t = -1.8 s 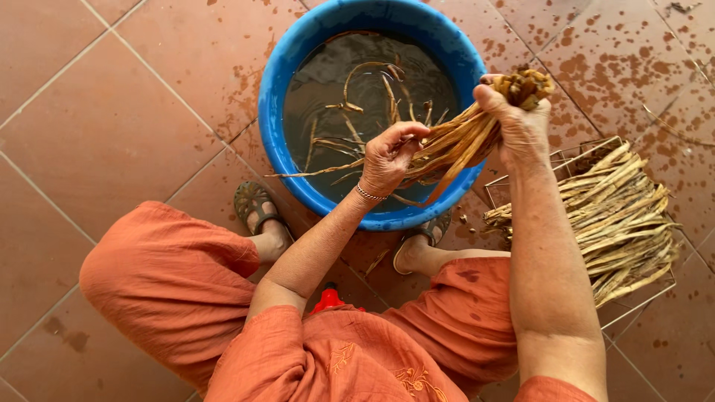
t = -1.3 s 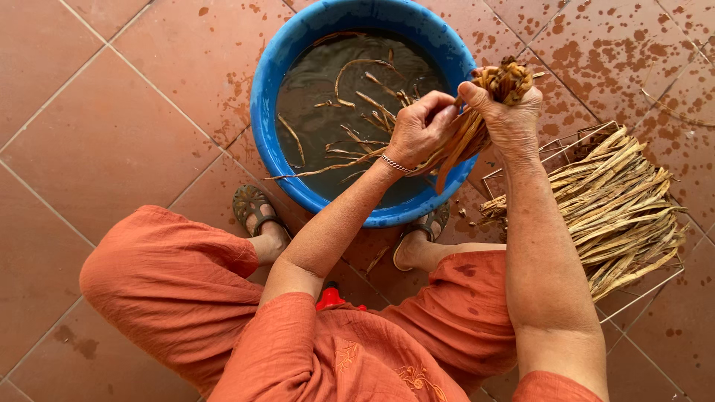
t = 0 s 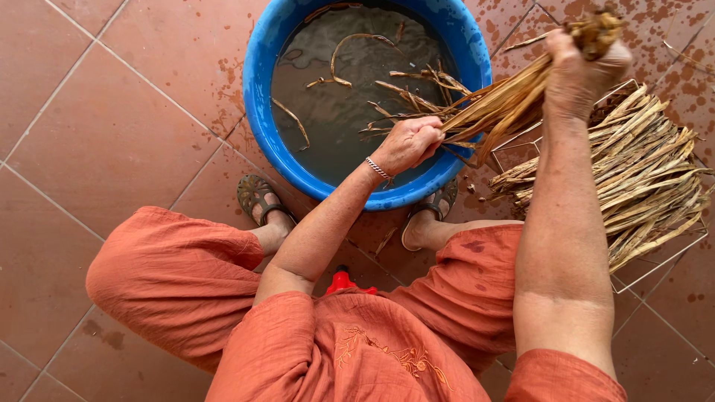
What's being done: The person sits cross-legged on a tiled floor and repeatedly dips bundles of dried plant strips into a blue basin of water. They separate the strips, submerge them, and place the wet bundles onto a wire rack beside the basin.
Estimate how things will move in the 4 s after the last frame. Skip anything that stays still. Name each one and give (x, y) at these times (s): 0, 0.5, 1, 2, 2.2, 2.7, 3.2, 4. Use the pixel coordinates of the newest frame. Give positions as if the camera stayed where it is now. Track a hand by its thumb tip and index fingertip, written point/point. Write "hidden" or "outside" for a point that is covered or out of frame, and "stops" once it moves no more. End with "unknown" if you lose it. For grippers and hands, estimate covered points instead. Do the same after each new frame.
bundle of dried plant strips: (508, 98) (527, 105) (533, 113) (445, 104) (450, 104) (453, 109) (451, 120) (487, 102)
thin curved plant strip: (349, 37) (349, 37) (349, 37) (349, 37) (349, 37) (386, 90) hidden hidden
left hand: (435, 134)/(434, 148) (407, 148)/(402, 160) (390, 159)/(387, 170) (347, 150)/(348, 144) (342, 108)/(340, 101) (372, 89)/(376, 81) (437, 101)/(443, 89) (421, 128)/(422, 142)
right hand: (571, 37)/(573, 36) (606, 50)/(606, 43) (623, 64)/(629, 59) (455, 86)/(466, 83) (453, 91)/(461, 83) (452, 93)/(459, 85) (440, 87)/(447, 82) (527, 47)/(531, 51)

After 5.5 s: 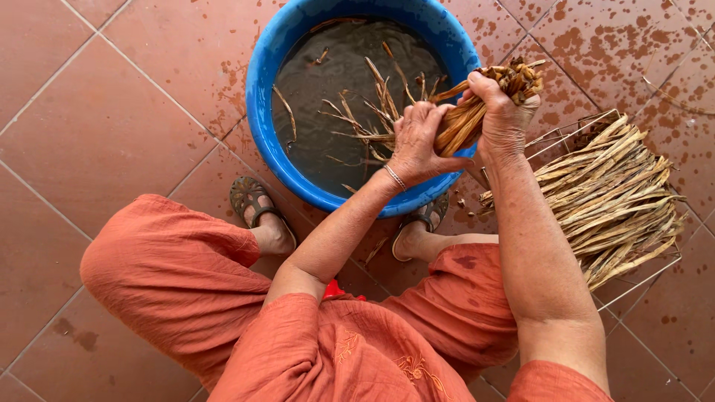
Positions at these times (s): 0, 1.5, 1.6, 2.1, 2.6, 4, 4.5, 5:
bundle of dried plant strips: (460, 121) (314, 89) (319, 88) (287, 89) (208, 92) (256, 84) (294, 98) (321, 115)
long brown plant strip: hidden hidden hidden (395, 130) (395, 130) (401, 131) (399, 122) (407, 121)
left hand: (466, 169)/(450, 104) (342, 89)/(339, 85) (351, 78)/(346, 74) (310, 75)/(310, 89) (231, 58)/(241, 84) (280, 68)/(283, 79) (312, 90)/(311, 95) (335, 112)/(332, 115)
right hand: (478, 74)/(479, 75) (437, 130)/(448, 85) (394, 159)/(413, 71) (323, 146)/(334, 134) (350, 153)/(351, 146) (405, 155)/(407, 153) (382, 158)/(383, 154) (383, 158)/(387, 158)

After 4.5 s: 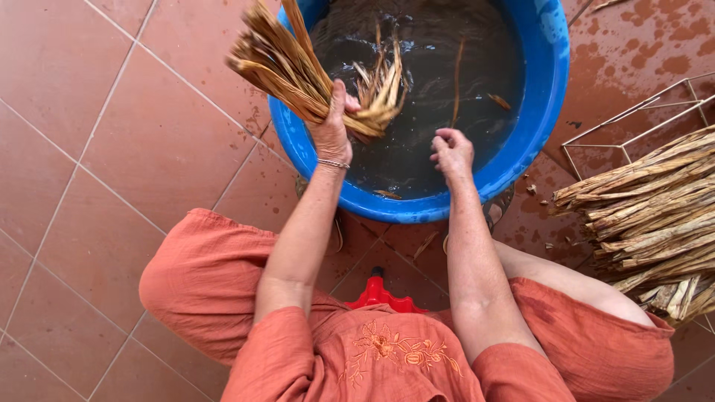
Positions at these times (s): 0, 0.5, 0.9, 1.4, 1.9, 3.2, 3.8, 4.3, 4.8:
bundle of dried plant strips: (318, 95) (358, 99) (371, 56) (445, 56) (498, 78) (441, 136) (659, 225) outside outside
long brown plant strip: (457, 89) (467, 88) (468, 93) (495, 44) hidden (417, 184) (369, 65) (396, 119) (422, 141)
left hand: (338, 82)/(338, 86) (373, 94)/(371, 97) (400, 65)/(392, 60) (464, 96)/(466, 71) (495, 120)/(514, 82) (422, 172)/(438, 138) (372, 43)/(375, 27) (409, 106)/(415, 96) (443, 132)/(443, 123)
right hand: (435, 138)/(437, 131) (437, 137)/(442, 136) (440, 114)/(455, 102) (506, 78)/(511, 40) (502, 109)/(501, 82) (447, 127)/(447, 113) unknown

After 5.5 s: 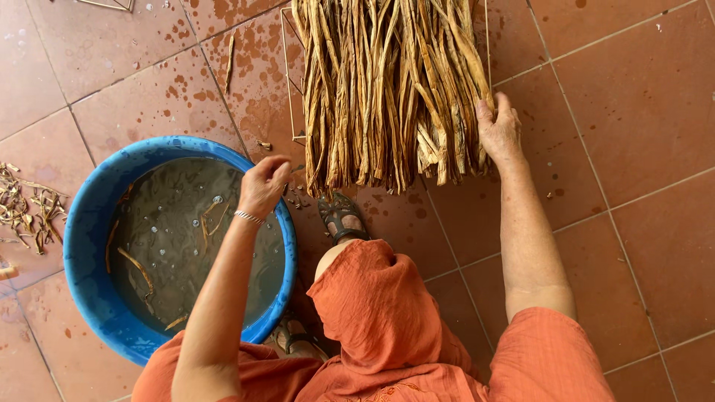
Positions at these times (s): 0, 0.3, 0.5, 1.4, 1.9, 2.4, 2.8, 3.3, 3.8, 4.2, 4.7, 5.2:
bundle of dried plant strips: (464, 73) (450, 68) (453, 61) (412, 66) (412, 70) hidden hidden hidden hidden hidden hidden hidden
long brown plant strip: (293, 169) (287, 115) (297, 107) (303, 131) (295, 133) (246, 146) (190, 161) (181, 192) (177, 201) (152, 210) (128, 252) (204, 231)
left hand: (286, 167)/(287, 162) (336, 123)/(299, 112) (351, 113)/(305, 100) (378, 106)/(352, 75) (350, 112)/(340, 80) (313, 117)/(295, 97) (184, 178)/(187, 163) (179, 218)/(162, 200) (197, 232)/(200, 214) (175, 225)/(180, 212) (83, 264)/(82, 253) (196, 259)/(209, 257)
right hand: (480, 103)/(506, 90) (449, 107)/(476, 80) (456, 87)/(476, 72) (401, 103)/(405, 83) (403, 110)/(410, 83) (393, 148)/(393, 139) (383, 137)/(381, 132) (212, 187)/(226, 190) (152, 191)/(158, 188) (140, 212)/(147, 206) (210, 240)/(204, 228) (210, 196)/(214, 198)

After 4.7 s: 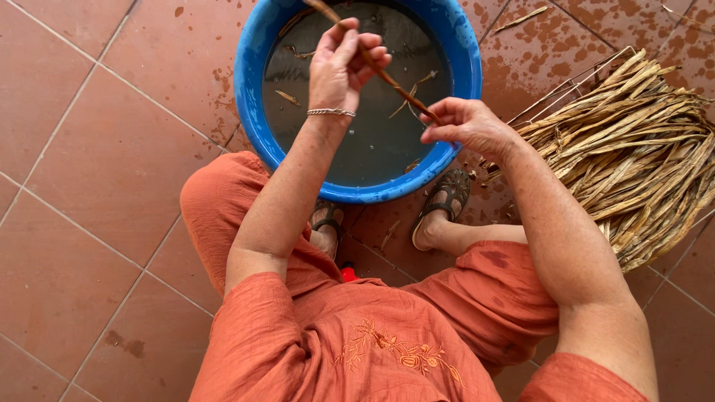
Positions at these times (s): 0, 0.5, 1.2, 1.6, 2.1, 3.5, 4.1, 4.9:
long brown plant strip: (378, 67) (405, 114) (436, 108) (441, 96) (456, 76) (371, 158) (380, 127) (368, 121)
left hand: (349, 34)/(355, 26) (358, 117)/(363, 126) (431, 116)/(440, 121) (435, 106)/(441, 124) (431, 106)/(433, 124) (336, 155)/(334, 150) (376, 129)/(382, 133) (365, 122)/(370, 137)
right hand: (428, 134)/(424, 118) (465, 109)/(459, 112) (434, 105)/(441, 97) (446, 79)/(445, 93) (490, 28)/(483, 43) (384, 149)/(385, 145) (380, 112)/(380, 111) (368, 117)/(364, 125)

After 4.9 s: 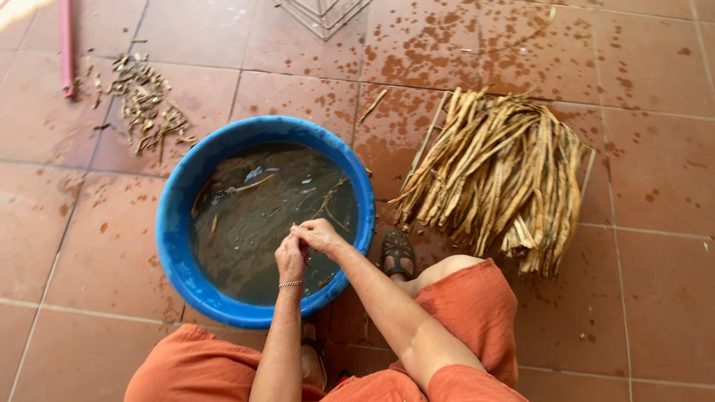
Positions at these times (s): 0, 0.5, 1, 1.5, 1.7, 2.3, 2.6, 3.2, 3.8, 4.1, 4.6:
long brown plant strip: (295, 231) (328, 218) (338, 209) (322, 217) (303, 228) (389, 198) (438, 181) hidden hidden hidden hidden
left hand: (293, 233)/(304, 242) (319, 235)/(324, 240) (314, 240)/(318, 242) (290, 256)/(296, 256) (278, 262)/(281, 263) (303, 239)/(302, 233) (296, 258)/(297, 267) (286, 245)/(280, 239) (259, 177)/(269, 163) (266, 223)/(260, 224) (308, 231)/(299, 219)
right hand: (292, 228)/(293, 235) (332, 186)/(330, 192) (371, 160)/(366, 166) (358, 164)/(358, 165) (327, 180)/(326, 186) (463, 68)/(459, 70) (442, 204)/(439, 191) (320, 237)/(318, 229) (285, 167)/(282, 170) (314, 215)/(320, 204) (336, 239)/(340, 231)

